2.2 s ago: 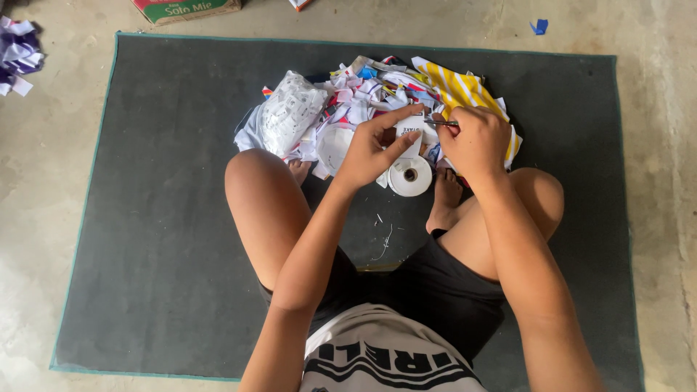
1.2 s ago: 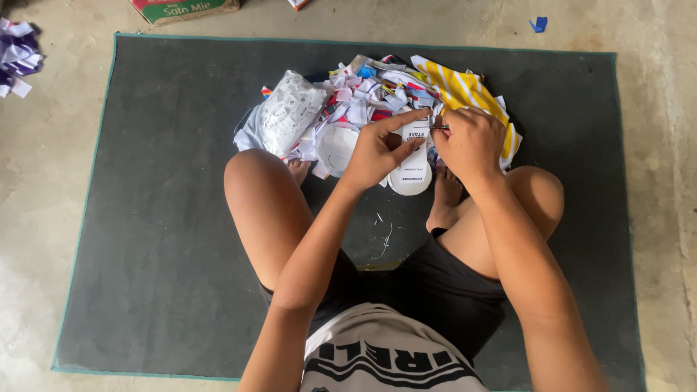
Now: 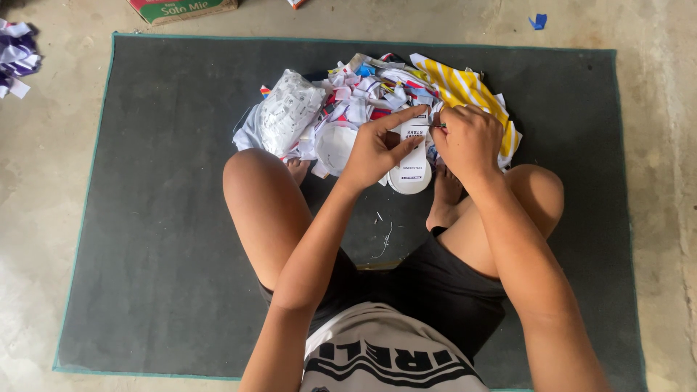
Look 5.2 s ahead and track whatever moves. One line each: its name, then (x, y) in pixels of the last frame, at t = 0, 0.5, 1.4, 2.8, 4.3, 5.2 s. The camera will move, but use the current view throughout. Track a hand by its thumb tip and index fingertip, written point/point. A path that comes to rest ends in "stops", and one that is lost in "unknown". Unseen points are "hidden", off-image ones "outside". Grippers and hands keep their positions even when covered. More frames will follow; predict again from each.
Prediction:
small thread snips: (438, 125) (438, 125) (438, 125) (434, 126) (462, 108) (494, 100)
white printed label strip: (413, 143) (414, 143) (414, 144) (414, 144) (411, 142) (440, 109)
left hand: (418, 139)/(422, 109) (418, 139)/(422, 108) (417, 140)/(423, 109) (419, 143)/(424, 111) (417, 138)/(418, 101) (360, 135)/(360, 126)
right hand: (440, 123)/(451, 135) (439, 123)/(451, 135) (441, 123)/(450, 133) (444, 126)/(449, 133) (444, 107)/(446, 98) (466, 94)/(454, 86)

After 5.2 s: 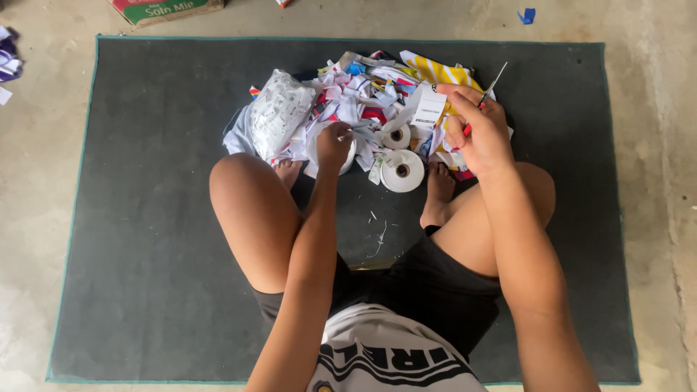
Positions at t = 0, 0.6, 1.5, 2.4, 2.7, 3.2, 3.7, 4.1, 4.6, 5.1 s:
small thread snips: (482, 99) (481, 100) (442, 128) (435, 111) (428, 120) (429, 125) (424, 130) stops
white printed label strip: (429, 109) (427, 109) (391, 123) (375, 120) (385, 126) (389, 133) (397, 139) stops
left hand: (351, 135)/(351, 126) (345, 114)/(353, 95) (384, 120)/(390, 87) (378, 123)/(371, 84) (390, 133)/(387, 95) (391, 133)/(396, 110) (397, 141)/(403, 109) (401, 148)/(408, 112) stops
right hand: (455, 93)/(442, 85) (450, 95)/(439, 87) (414, 138)/(401, 124) (423, 113)/(425, 117) (417, 119)/(431, 126) (417, 122)/(439, 134) (428, 128)/(440, 142) stops

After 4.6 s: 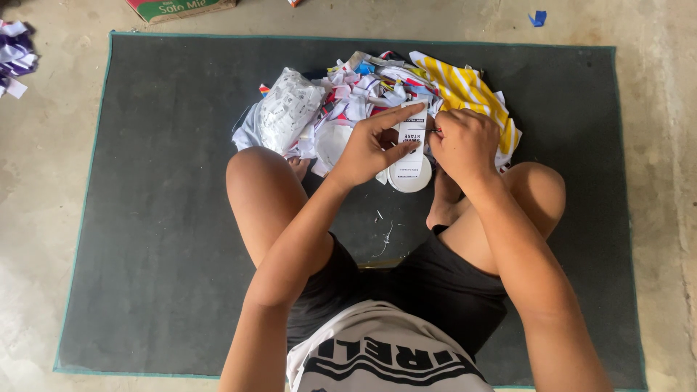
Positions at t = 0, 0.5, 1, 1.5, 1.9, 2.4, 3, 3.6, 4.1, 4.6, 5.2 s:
right hand: (439, 125)/(449, 140) (440, 124)/(449, 141) (442, 125)/(449, 141) (443, 126)/(449, 141) (441, 128)/(447, 138) (441, 129)/(445, 138) (440, 130)/(442, 134) (439, 129)/(441, 133) (439, 124)/(441, 129) (443, 127)/(446, 136) (437, 130)/(441, 136)

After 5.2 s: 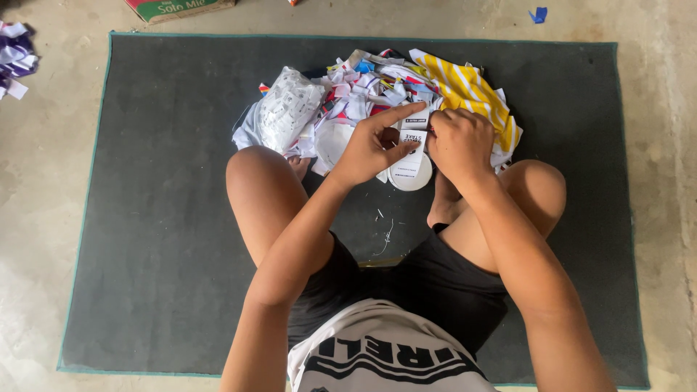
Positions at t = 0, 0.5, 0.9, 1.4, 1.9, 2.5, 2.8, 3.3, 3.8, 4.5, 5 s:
small thread snips: (430, 131) (428, 131) (428, 131) (471, 107) (503, 98) (501, 98) (496, 97) (462, 114) (457, 127) (445, 106) (443, 119)
white printed label strip: (412, 140) (411, 141) (412, 140) (413, 141) (445, 102) (443, 110) (439, 110) (408, 117) (405, 123) (382, 104) (405, 128)
left hand: (415, 144)/(422, 104) (416, 144)/(422, 105) (415, 146)/(422, 105) (417, 147)/(423, 107) (386, 137)/(389, 100) (348, 141)/(346, 130) (347, 139)/(340, 127) (398, 83)/(414, 68) (410, 118)/(404, 83) (385, 109)/(374, 68) (407, 131)/(409, 90)
right hand: (437, 128)/(440, 134) (437, 129)/(439, 135) (438, 127)/(439, 132) (446, 115)/(433, 93) (471, 89)/(462, 86) (468, 93)/(459, 85) (460, 95)/(453, 89) (435, 117)/(423, 105) (429, 139)/(417, 127) (442, 114)/(434, 115) (442, 114)/(456, 126)

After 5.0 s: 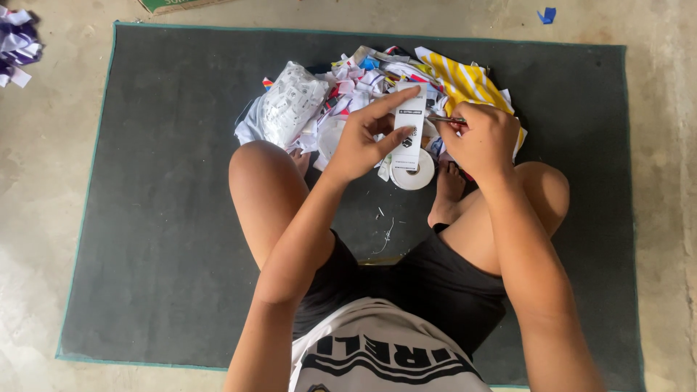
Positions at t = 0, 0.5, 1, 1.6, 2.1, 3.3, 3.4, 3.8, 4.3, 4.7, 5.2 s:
white printed label strip: (408, 127) (418, 135) (418, 139) stops
left hand: (410, 130)/(413, 89) (423, 144)/(429, 100) (426, 144)/(435, 108) (424, 141)/(433, 105) stops
right hand: (446, 114)/(460, 127) (448, 121)/(452, 135) (448, 119)/(453, 138) (455, 122)/(454, 129) (458, 121)/(454, 134) (451, 117)/(451, 131) (452, 119)/(451, 131) stops

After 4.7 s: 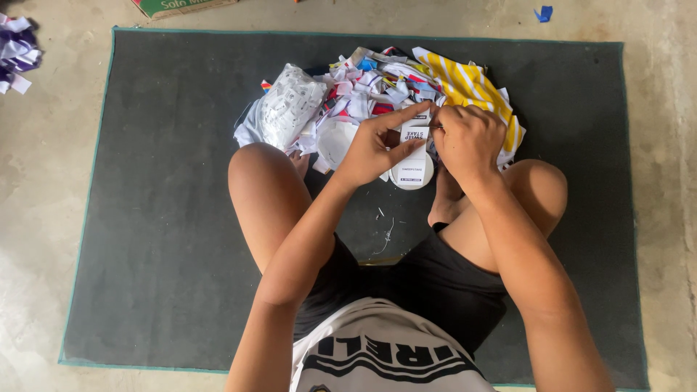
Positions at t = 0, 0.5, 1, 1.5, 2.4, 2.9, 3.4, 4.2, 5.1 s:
small thread snips: (436, 126) (435, 128) (434, 127) (433, 129) (472, 102) (512, 94) (498, 96) hidden (460, 89)
white printed label strip: (413, 143) (413, 143) (414, 143) (414, 144) (418, 139) (462, 108) (452, 115) (425, 163) (406, 98)
left hand: (417, 142)/(425, 105) (418, 142)/(426, 107) (419, 143)/(427, 108) (418, 144)/(425, 109) (423, 148)/(432, 114) (375, 125)/(373, 97) (357, 153)/(350, 137) (426, 170)/(440, 152) (407, 119)/(400, 98)
right hand: (448, 121)/(446, 128) (450, 123)/(448, 130) (449, 124)/(447, 132) (449, 125)/(447, 134) (453, 103)/(429, 90) (474, 93)/(470, 81) (461, 97)/(456, 90) (424, 165)/(419, 144) (456, 96)/(457, 96)

